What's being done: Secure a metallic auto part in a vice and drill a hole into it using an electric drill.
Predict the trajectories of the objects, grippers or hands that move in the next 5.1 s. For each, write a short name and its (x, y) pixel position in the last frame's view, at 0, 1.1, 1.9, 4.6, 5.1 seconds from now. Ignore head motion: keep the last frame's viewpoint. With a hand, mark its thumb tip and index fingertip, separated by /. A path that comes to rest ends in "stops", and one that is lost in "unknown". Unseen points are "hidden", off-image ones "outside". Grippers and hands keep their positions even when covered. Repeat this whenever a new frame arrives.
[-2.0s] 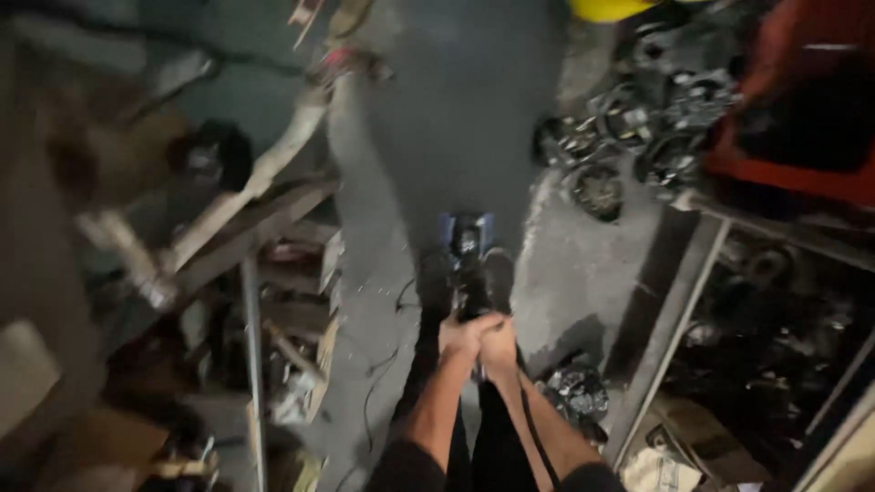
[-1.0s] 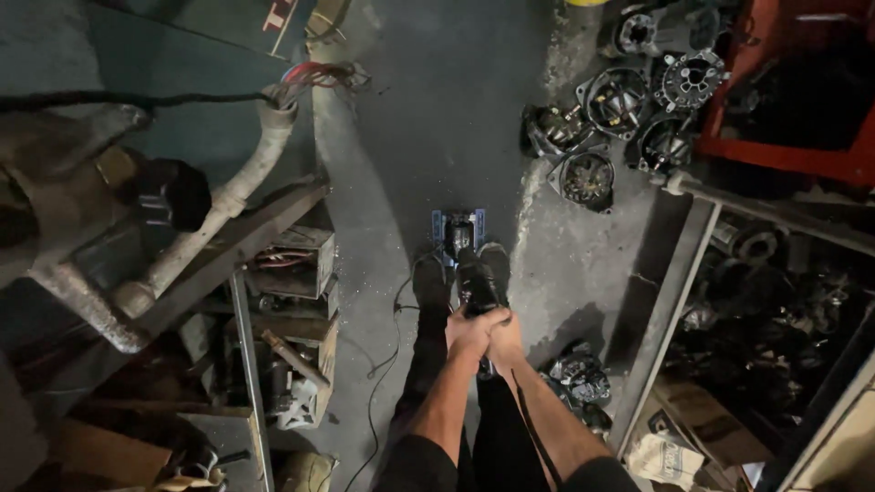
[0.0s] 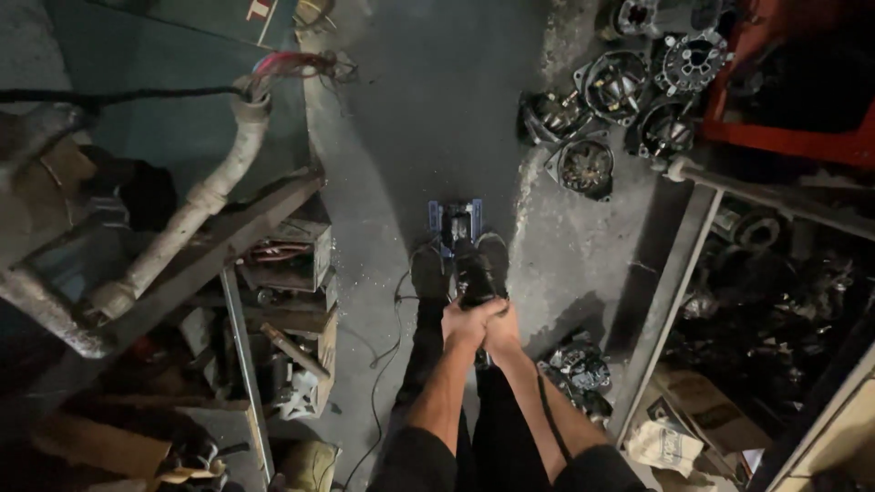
corded electric drill: (474, 280) (466, 278) (462, 292) outside outside
left hand: (501, 303)/(484, 296) (476, 300)/(458, 317) (472, 310)/(460, 314) outside outside
right hand: (485, 306)/(480, 305) (468, 316)/(470, 313) (460, 328)/(471, 321) outside unknown

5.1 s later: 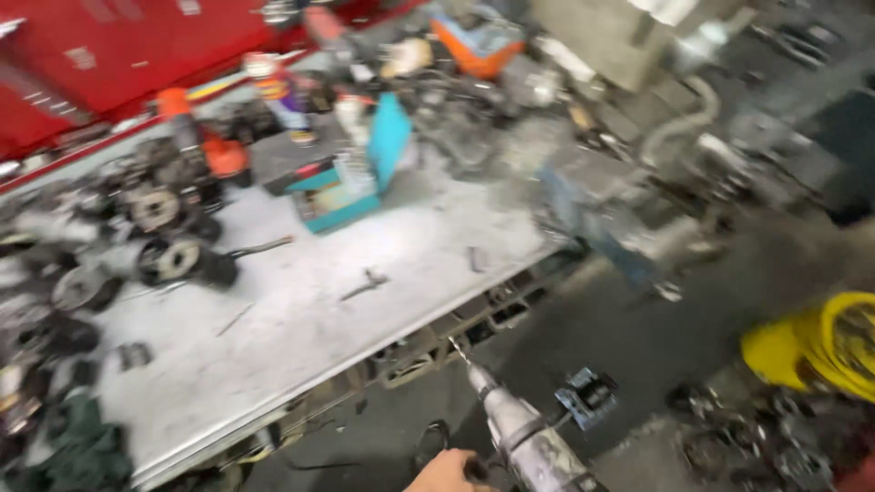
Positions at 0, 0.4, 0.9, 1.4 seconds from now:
corded electric drill: (530, 440) (332, 395) (320, 356) (316, 339)
left hand: (487, 489)/(480, 459) (282, 408)/(340, 374) (281, 359)/(315, 358) (289, 370)/(318, 382)

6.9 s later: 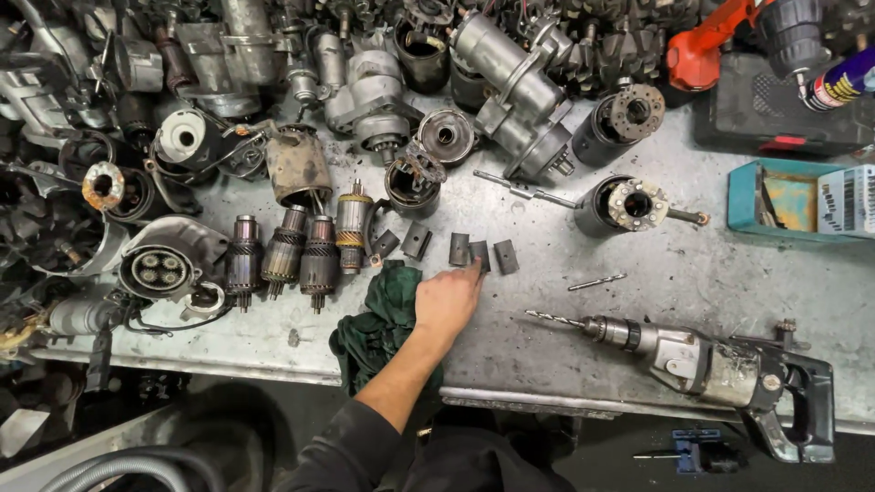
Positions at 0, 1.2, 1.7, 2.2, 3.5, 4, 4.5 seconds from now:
small dark metal pole shoe: (480, 256) (480, 256) (480, 256) (481, 264) (586, 448) (589, 455) (589, 447)
left hand: (480, 281)/(473, 266) (481, 279)/(480, 262) (489, 281)/(468, 241) (481, 285)/(474, 258) outside/(611, 433) outside/(615, 441) (593, 491)/(622, 437)

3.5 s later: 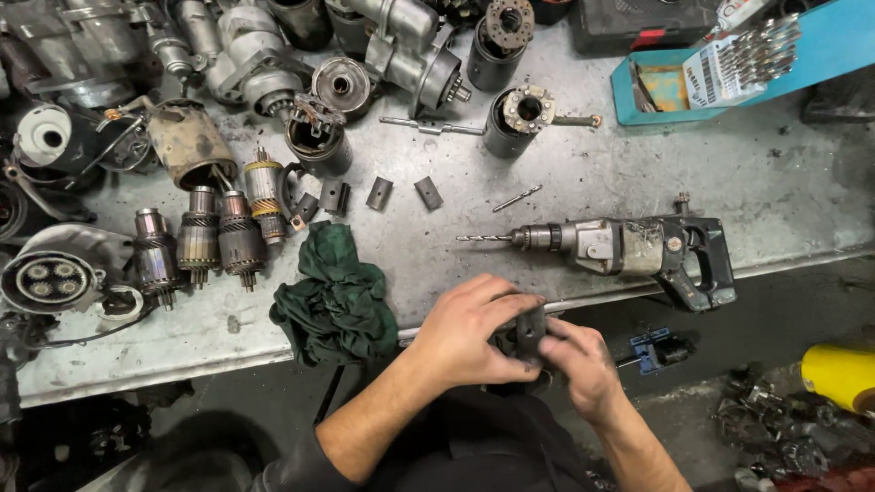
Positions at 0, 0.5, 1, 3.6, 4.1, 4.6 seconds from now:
small dark metal pole shoe: (529, 332) (534, 339) (535, 333) (686, 426) (618, 369) (676, 368)
right hand: (547, 340)/(523, 332) (548, 334)/(533, 330) (543, 341)/(532, 336) (700, 417)/(688, 424) (624, 362)/(620, 369) (678, 358)/(677, 369)

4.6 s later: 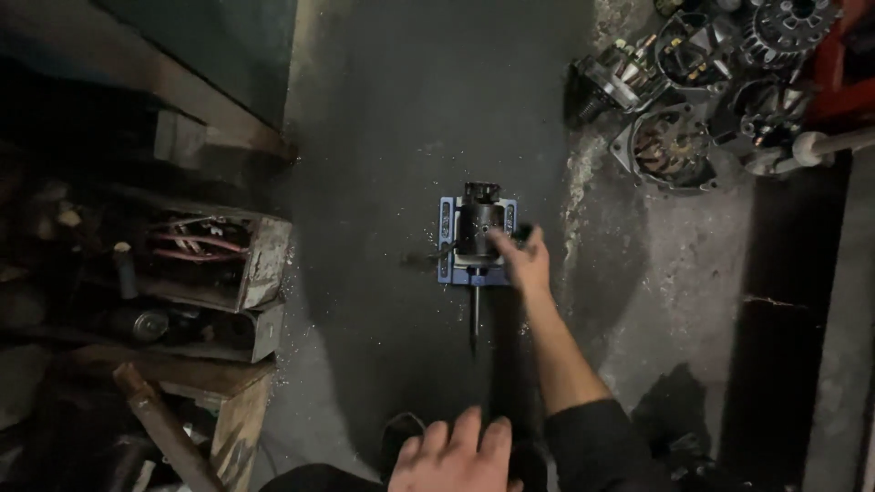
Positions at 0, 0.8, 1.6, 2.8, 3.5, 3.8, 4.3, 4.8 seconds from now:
left hand: outside/(494, 421) (503, 475)/(489, 421) (517, 468)/(483, 390) (537, 446)/(510, 375) (506, 231)/(484, 217) (513, 229)/(472, 232) (506, 242)/(470, 232) (508, 239)/(464, 225)
right hand: (497, 238)/(525, 232) (508, 209)/(519, 216) (493, 302)/(508, 305) (472, 363)/(485, 343) (486, 344)/(493, 339) (477, 339)/(484, 341) (475, 350)/(462, 351) (451, 361)/(456, 365)

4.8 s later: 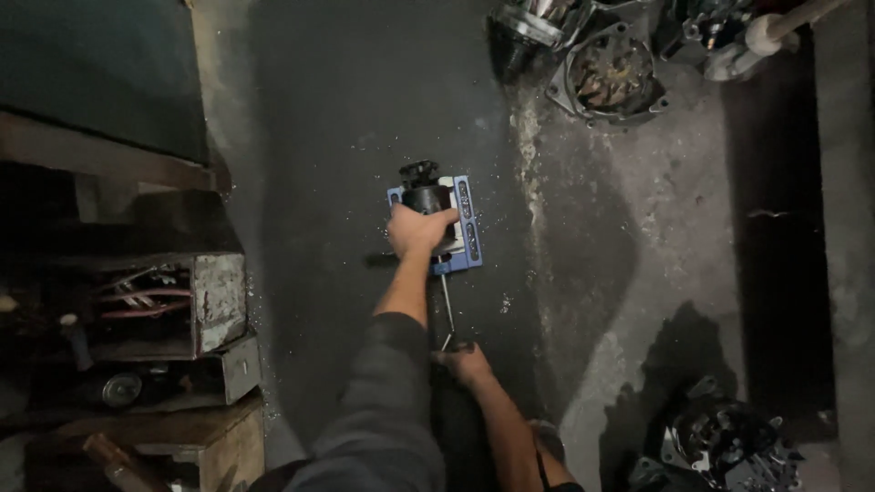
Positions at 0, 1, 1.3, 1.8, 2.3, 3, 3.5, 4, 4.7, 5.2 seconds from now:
black cylindrical motor housing: (428, 208) (261, 166) (279, 186) (337, 167) (334, 251) (378, 329) (478, 215) (531, 228) (559, 252) (574, 246)
small dark metal pole shoe: hidden (496, 354) (441, 462) (401, 422) outside hidden hidden hidden hidden hidden
blue vice with crank handle: (437, 236) (325, 345) (325, 345) (325, 345) (325, 345) (325, 345) (325, 345) (325, 345) (325, 345) hidden
left hand: (455, 214)/(411, 210) (88, 201)/(282, 80) (117, 261)/(357, 113) (190, 242)/(400, 95) (168, 348)/(383, 129) (235, 375)/(466, 219) (339, 182)/(446, 156) (517, 324)/(417, 144) (465, 296)/(453, 173) (458, 297)/(434, 165)
right hand: (442, 349)/(451, 351) (470, 407)/(463, 337) outside/(397, 423) (384, 429)/(351, 264) outside/(514, 378) outside/(490, 350) (467, 360)/(473, 206) (595, 301)/(513, 186) (617, 313)/(540, 205) (689, 333)/(514, 194)

